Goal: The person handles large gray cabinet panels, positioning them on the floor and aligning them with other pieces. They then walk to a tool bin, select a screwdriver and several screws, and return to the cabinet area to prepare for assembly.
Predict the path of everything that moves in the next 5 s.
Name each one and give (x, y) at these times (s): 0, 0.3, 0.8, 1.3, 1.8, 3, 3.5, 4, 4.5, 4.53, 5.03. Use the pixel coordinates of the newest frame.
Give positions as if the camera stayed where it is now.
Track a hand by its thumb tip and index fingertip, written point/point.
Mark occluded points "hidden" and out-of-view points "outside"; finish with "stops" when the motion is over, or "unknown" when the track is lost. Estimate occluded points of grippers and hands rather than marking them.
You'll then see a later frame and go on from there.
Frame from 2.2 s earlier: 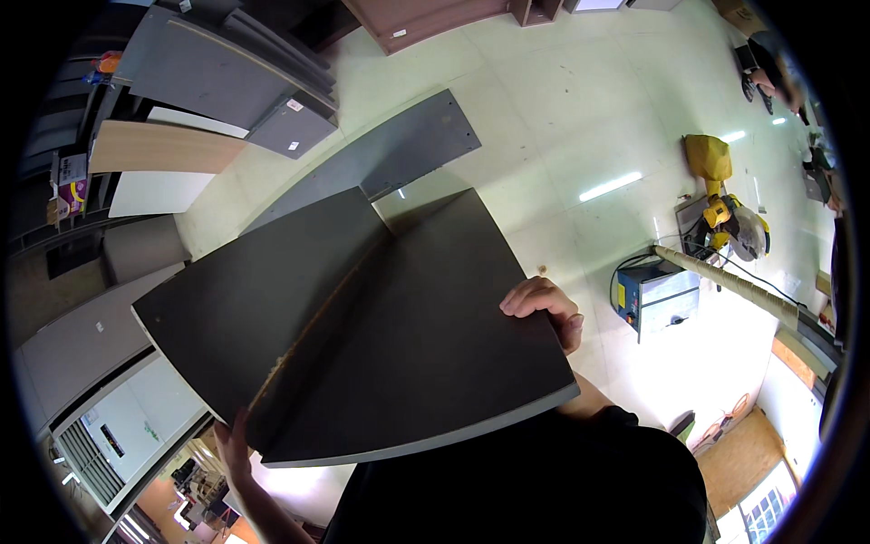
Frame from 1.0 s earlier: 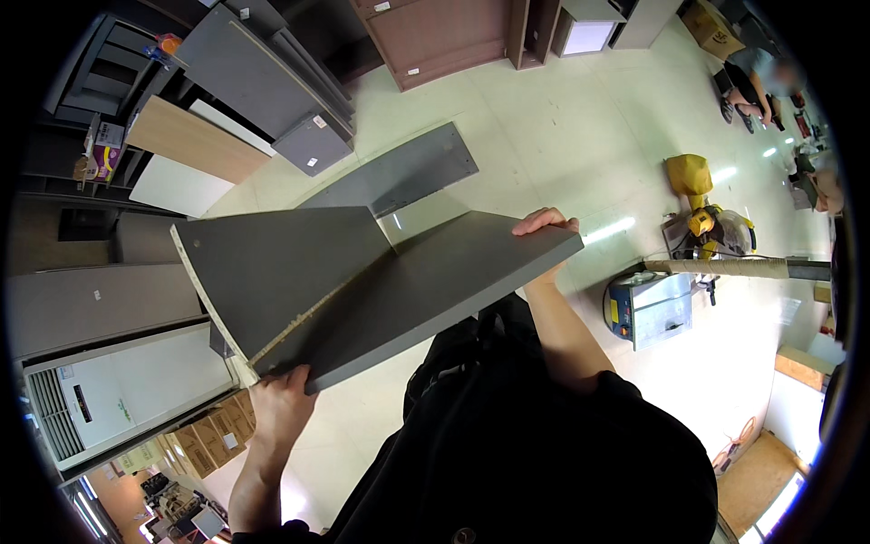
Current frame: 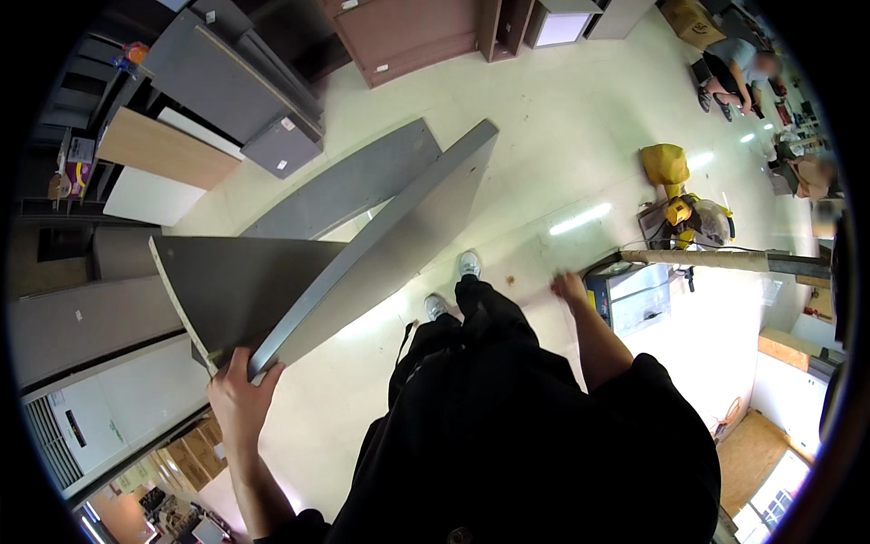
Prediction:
L-shaped dark gray cabinet panel assembly: (326, 272) (309, 288) (444, 366) stops
left hand: (277, 369)/(254, 363) (277, 377)/(249, 357) (249, 388)/(242, 380) (325, 489)/(330, 490) (214, 351)/(217, 347) (201, 162)/(203, 163) (225, 205)/(227, 191) (227, 202)/(229, 193) (227, 201)/(229, 193) (227, 201)/(229, 192) (227, 187)/(233, 181)
right hand: (555, 273)/(552, 279) (561, 355)/(559, 359) (488, 252)/(487, 251) (424, 354)/(427, 353) (334, 340)/(340, 343) (227, 313)/(229, 319) (318, 179)/(333, 179) (318, 174)/(334, 166) (275, 269)/(285, 274) (275, 269)/(286, 274) (323, 215)/(326, 217)

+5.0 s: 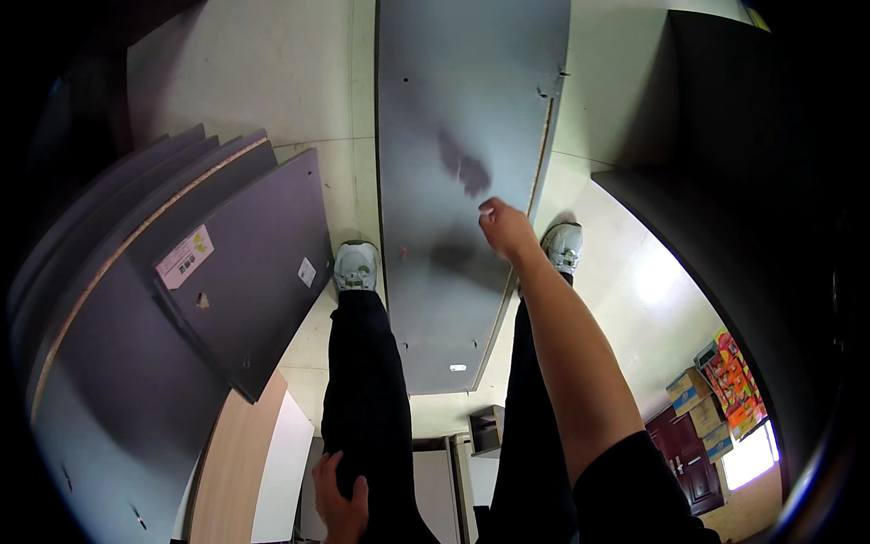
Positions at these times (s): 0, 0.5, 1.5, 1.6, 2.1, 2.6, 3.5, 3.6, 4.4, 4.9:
left hand: (360, 480)/(340, 456) (369, 481)/(351, 456) (675, 455)/(678, 434) (677, 443)/(679, 424) (603, 429)/(599, 424) (657, 422)/(653, 421) (639, 429)/(633, 423) (637, 430)/(631, 424) (632, 441)/(625, 436) unknown
right hand: (489, 222)/(488, 215) (619, 364)/(618, 364) (702, 384)/(697, 386) (696, 384)/(693, 382) (725, 347)/(723, 342) (765, 351)/(766, 346) (751, 387)/(751, 382) (748, 389)/(748, 384) (740, 404)/(736, 401) unknown

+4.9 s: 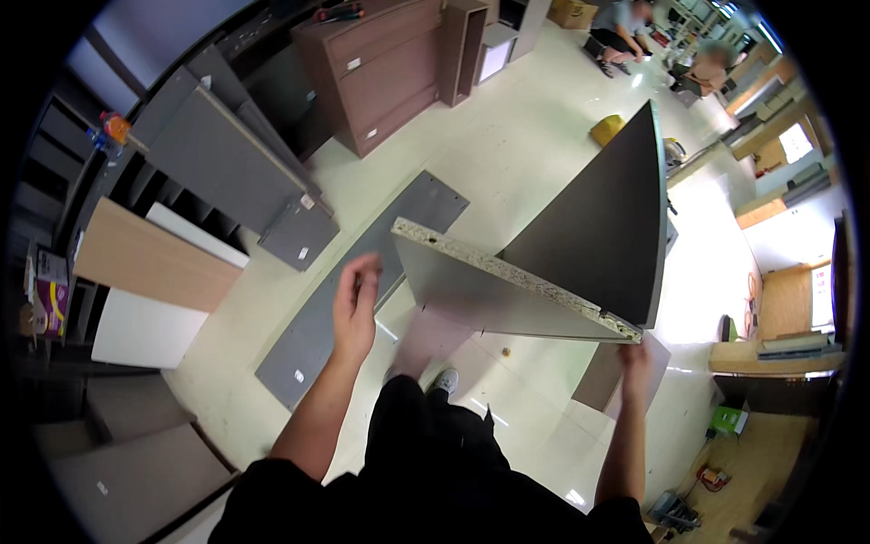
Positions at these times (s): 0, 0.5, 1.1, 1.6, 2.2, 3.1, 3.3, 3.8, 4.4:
L-shaped dark gray cabinet panel assembly: (571, 258) (554, 253) (515, 249) (530, 244) (568, 289) (559, 382) (561, 382) hidden hidden
left hand: (372, 276)/(376, 260) (451, 272)/(441, 237) (361, 361)/(362, 347) (444, 292)/(446, 247) (526, 322)/(538, 267) (415, 308)/(423, 311) (414, 308)/(421, 312) (414, 330)/(413, 331) (373, 387)/(373, 393)
right hand: (636, 340)/(628, 338) (597, 336)/(615, 311) (668, 331)/(671, 315) (664, 291)/(674, 297) (716, 336)/(719, 346) unknown

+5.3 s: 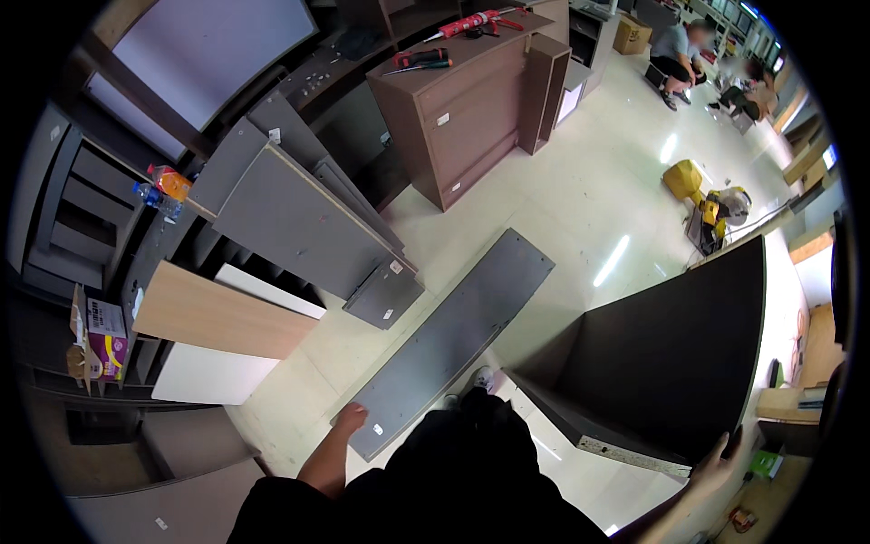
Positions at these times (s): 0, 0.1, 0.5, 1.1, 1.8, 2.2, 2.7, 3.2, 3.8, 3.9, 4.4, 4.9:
L-shaped dark gray cabinet panel assembly: (652, 367) (650, 373) (651, 394) (623, 466) stops
screwdriver with green and black handle: (421, 65) (421, 65) (421, 65) (421, 65) (421, 65) (421, 65) (421, 65) (425, 70) (398, 102) (403, 116) (370, 172) (395, 250)
metal connector screw: hidden hidden hidden hidden (249, 105) (249, 105) (253, 96) (258, 88) (283, 42) (290, 41) hidden hidden
left hand: (368, 410)/(366, 412) (390, 403)/(388, 402) (399, 345)/(396, 342) (388, 232)/(388, 235) (355, 194)/(356, 197) (242, 111)/(244, 107) (257, 129)/(256, 126) (256, 91)/(257, 91) (277, 44)/(280, 38) (285, 42)/(287, 37) (370, 180)/(373, 181) (391, 252)/(394, 257)
right hand: (731, 437)/(743, 430) (730, 439)/(742, 433) (730, 445)/(742, 440) (778, 366)/(784, 365) (466, 131)/(462, 124) (458, 74)/(451, 66) (457, 75)/(453, 67) (452, 80)/(449, 69) (417, 122)/(420, 116) (412, 137)/(421, 133) (372, 176)/(379, 175) (393, 243)/(400, 250)

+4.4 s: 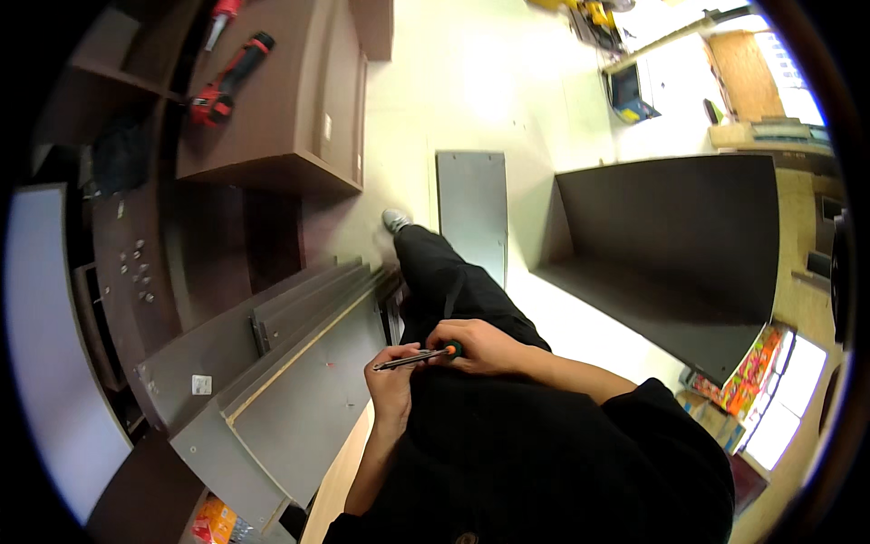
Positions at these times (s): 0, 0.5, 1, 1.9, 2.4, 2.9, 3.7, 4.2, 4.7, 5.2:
screwdriver with green and black handle: (424, 356) (478, 352) (523, 335) (487, 333) (495, 268) (454, 237) (487, 236) (603, 126) (486, 137) (293, 162)
metal connector screw: hidden hidden hidden (494, 320) (487, 282) (454, 249) (499, 250) (467, 230) (418, 200) (338, 156)
left hand: (417, 351)/(415, 345) (480, 361)/(483, 359) (505, 335)/(501, 334) (485, 359)/(452, 348) (471, 335)/(438, 333) (446, 323)/(414, 331) (471, 307)/(446, 308) (471, 319)/(462, 318) (267, 218)/(264, 215) (193, 277)/(169, 284)
right hand: (438, 361)/(437, 348) (491, 363)/(501, 360) (518, 340)/(525, 334) (503, 327)/(509, 323) (489, 283)/(493, 288) (458, 253)/(463, 257) (503, 249)/(508, 244) (610, 147)/(612, 151) (514, 150)/(522, 147) (336, 149)/(335, 143)

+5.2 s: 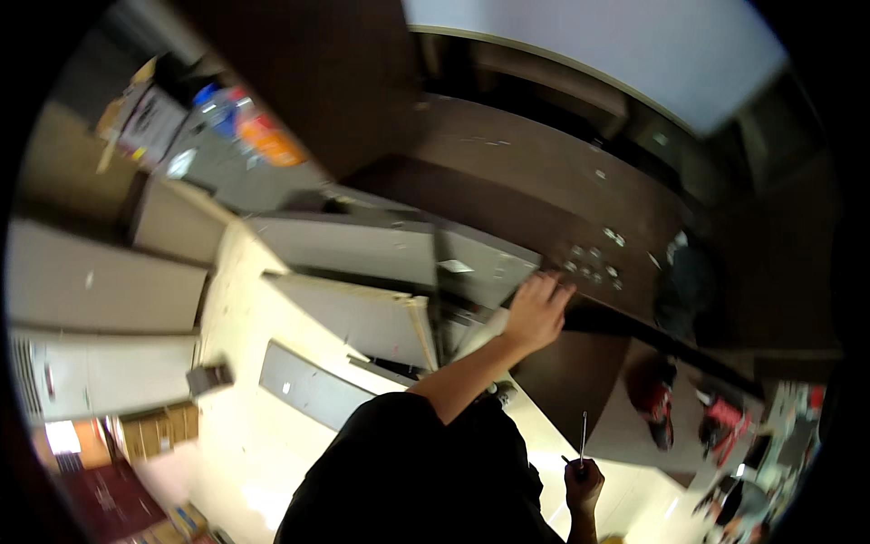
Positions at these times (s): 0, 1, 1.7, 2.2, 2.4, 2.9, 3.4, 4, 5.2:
screwdriver with green and black handle: (583, 449) hidden hidden (549, 457) (550, 517) outside (646, 527) (493, 504) outside
left hand: (560, 311)/(572, 284) (387, 444)/(383, 441) (409, 456)/(413, 454) (382, 436)/(383, 437) (447, 447)/(438, 443) (567, 541)/(555, 537) (646, 528)/(638, 530) outside outside
right hand: (571, 467)/(575, 467) (554, 429)/(552, 423) (525, 433)/(520, 432) (526, 489)/(527, 486) (526, 524)/(531, 520) (553, 542)/(564, 542) (630, 541)/(632, 541) (506, 498)/(499, 492) outside

